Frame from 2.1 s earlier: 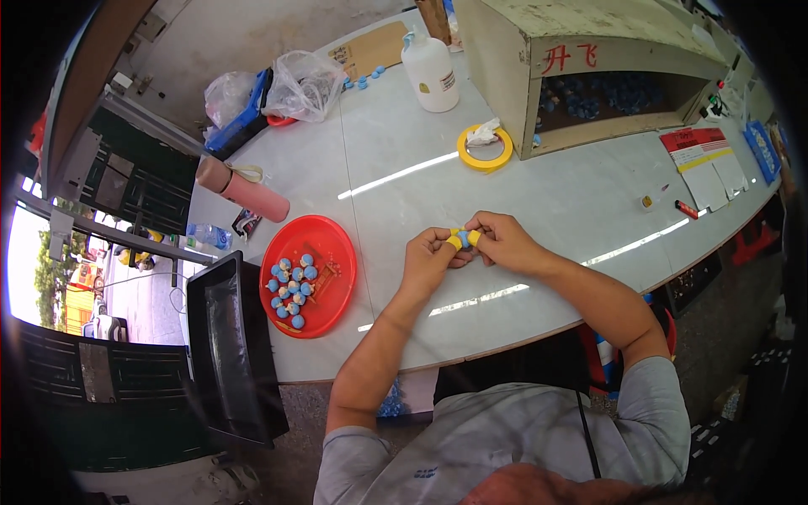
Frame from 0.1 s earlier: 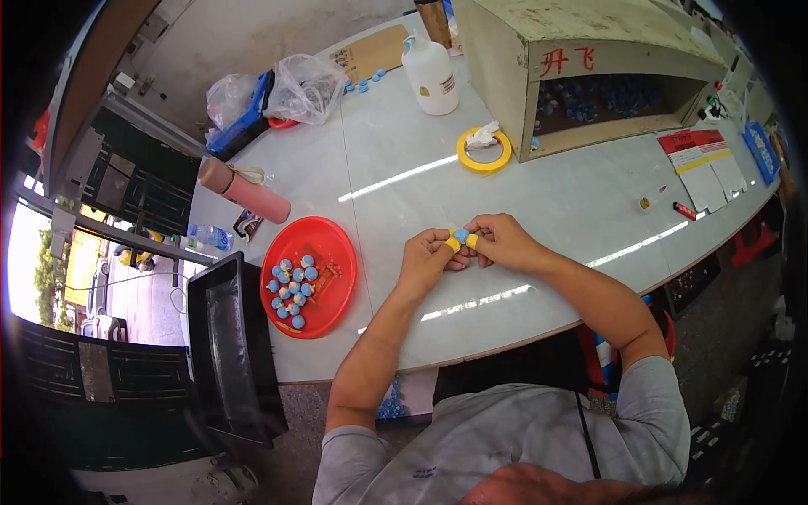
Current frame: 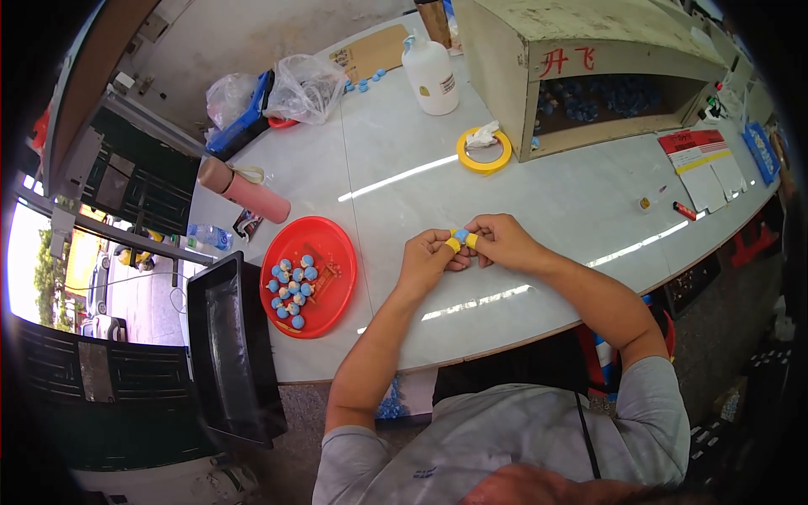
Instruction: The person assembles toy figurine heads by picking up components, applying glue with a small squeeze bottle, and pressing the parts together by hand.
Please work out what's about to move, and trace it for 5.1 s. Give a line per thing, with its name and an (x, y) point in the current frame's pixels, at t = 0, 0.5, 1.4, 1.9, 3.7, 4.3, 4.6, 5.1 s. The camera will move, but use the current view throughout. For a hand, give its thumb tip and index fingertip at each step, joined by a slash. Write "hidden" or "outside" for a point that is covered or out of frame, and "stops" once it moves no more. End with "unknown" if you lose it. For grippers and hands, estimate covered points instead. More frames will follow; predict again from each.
blue toy figurine head: (461, 235) (462, 236) (462, 237) (461, 234) (289, 244) stops
blue and cream toy figurine head: hidden hidden hidden hidden hidden (532, 163) (478, 242) (467, 249)
left hand: (455, 241)/(457, 235) (457, 246)/(460, 236) (458, 244)/(459, 236) (456, 242)/(457, 231) (449, 235)/(437, 213) (459, 234)/(462, 227) (475, 238)/(482, 236) (462, 250)/(468, 241)
right hand: (473, 239)/(465, 239) (475, 241)/(467, 240) (474, 240)/(467, 239) (474, 235)/(465, 232) (543, 128)/(551, 117) (531, 175)/(534, 148) (491, 252)/(479, 210) (640, 211)/(661, 199)

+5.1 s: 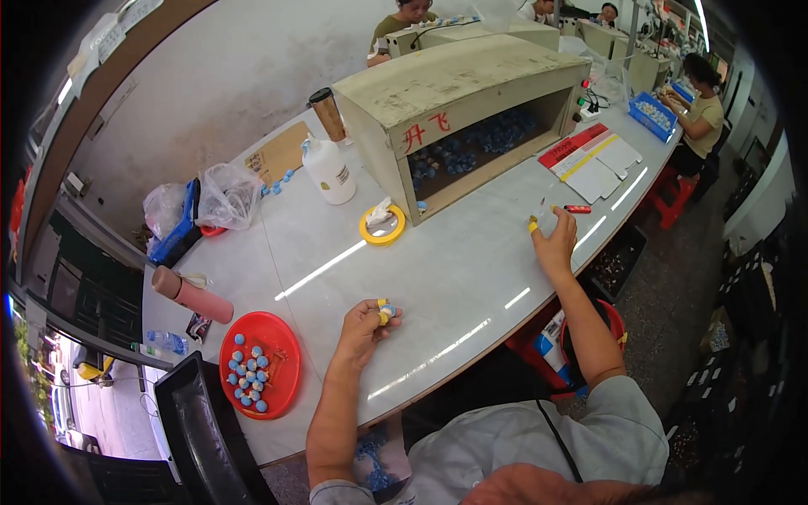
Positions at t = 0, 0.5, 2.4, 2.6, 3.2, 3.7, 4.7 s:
small glue squeeze bottle: (544, 223) (439, 265) (421, 314) (422, 311) (422, 310) (421, 310) (528, 212)
right hand: (536, 227)/(552, 208) (441, 271)/(438, 250) (419, 320)/(416, 306) (420, 318)/(416, 304) (419, 316)/(416, 303) (418, 315)/(416, 304) (517, 217)/(522, 207)

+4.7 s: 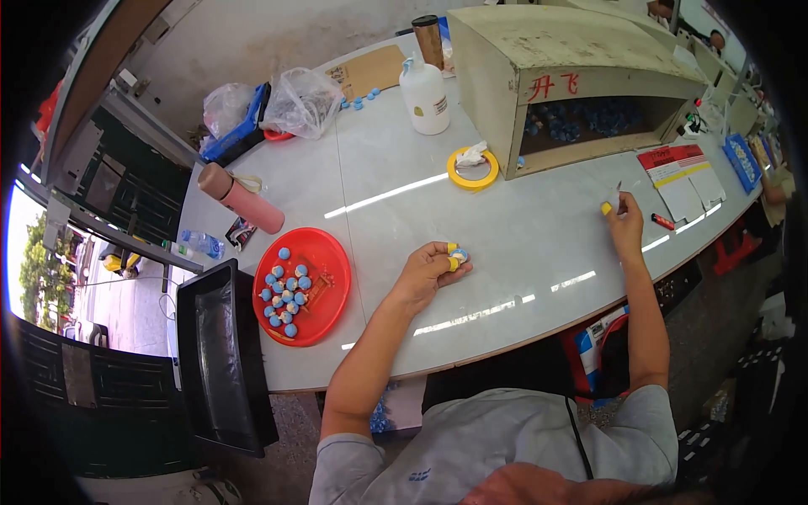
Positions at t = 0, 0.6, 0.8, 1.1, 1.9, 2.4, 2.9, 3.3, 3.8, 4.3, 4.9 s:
right hand: (603, 206)/(610, 199) (574, 172)/(574, 159) (566, 151)/(558, 136) (563, 155)/(556, 137) (466, 246)/(466, 232) (472, 239)/(470, 226) (470, 248)/(466, 233) (471, 248)/(468, 233) (470, 247)/(469, 233) (472, 248)/(471, 235) (473, 249)/(473, 239)

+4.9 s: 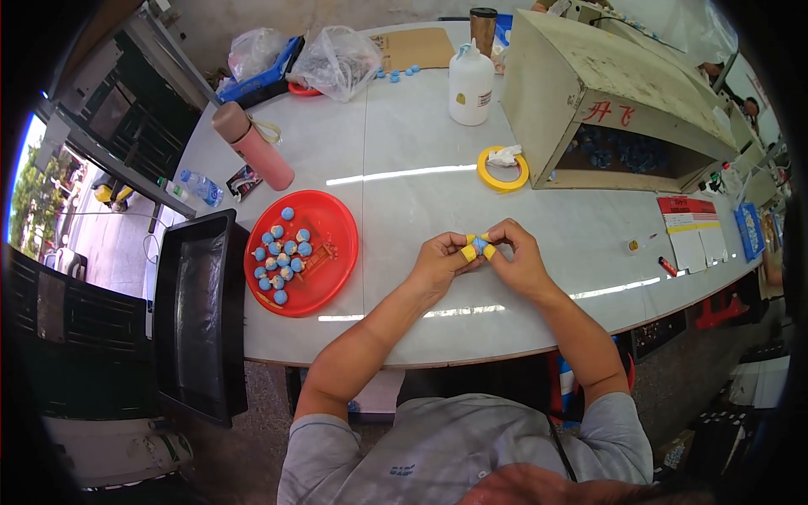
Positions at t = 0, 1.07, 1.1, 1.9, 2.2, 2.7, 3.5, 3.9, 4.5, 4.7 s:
blue and cream toy figurine head: (478, 246) hidden hidden hidden hidden (462, 228) (467, 243) (468, 246) stops
small blue toy cap piece: (481, 244) hidden hidden hidden hidden (464, 226) (469, 242) (469, 245) stops
left hand: (475, 246)/(475, 241) (463, 240)/(464, 241) (469, 240)/(470, 242) (482, 238)/(482, 241) (485, 239)/(485, 243) (462, 229)/(458, 223) (465, 245)/(465, 238) (465, 250)/(465, 243) stops
right hand: (490, 248)/(492, 238) (483, 239)/(488, 245) (485, 239)/(490, 245) (492, 236)/(499, 246) (495, 238)/(500, 247) (477, 237)/(477, 234) (478, 247)/(475, 240) stops

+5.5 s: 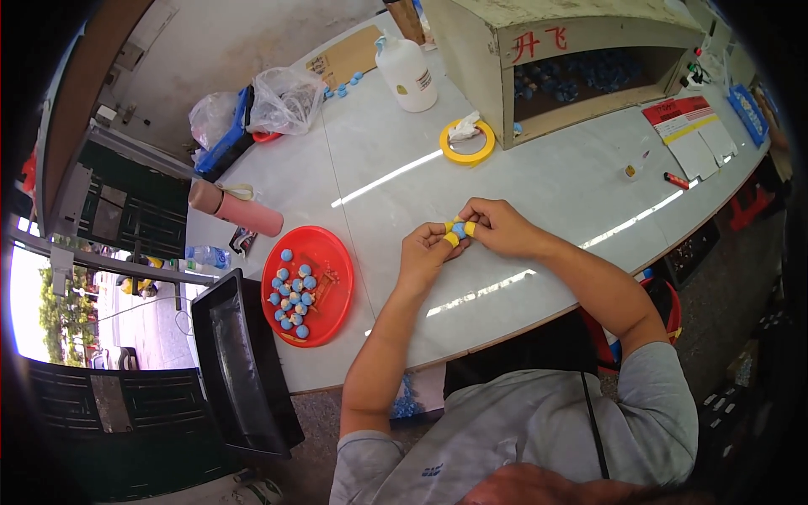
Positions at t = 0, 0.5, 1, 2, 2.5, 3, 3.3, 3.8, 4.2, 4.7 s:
blue and cream toy figurine head: (460, 230) (457, 230) (460, 232) (459, 230) (440, 219) (311, 309) (308, 323) stops
small blue toy cap piece: (460, 229) (459, 230) (461, 231) (461, 228) (442, 215) hidden hidden hidden hidden hidden
left hand: (453, 233)/(456, 227) (453, 233)/(456, 228) (454, 235)/(457, 229) (457, 235)/(460, 227) (445, 220)/(439, 214) (321, 307)/(302, 298) (372, 303)/(365, 302) (359, 297)/(368, 298) (351, 298)/(355, 291) (345, 302)/(347, 293)
right hand: (470, 226)/(463, 222) (468, 227)/(463, 222) (469, 230)/(467, 228) (472, 229)/(466, 226) (480, 203)/(476, 202) (477, 181)/(473, 176) (504, 193)/(499, 186) (566, 215)/(565, 207) (560, 215)/(559, 208) (586, 212)/(587, 203)

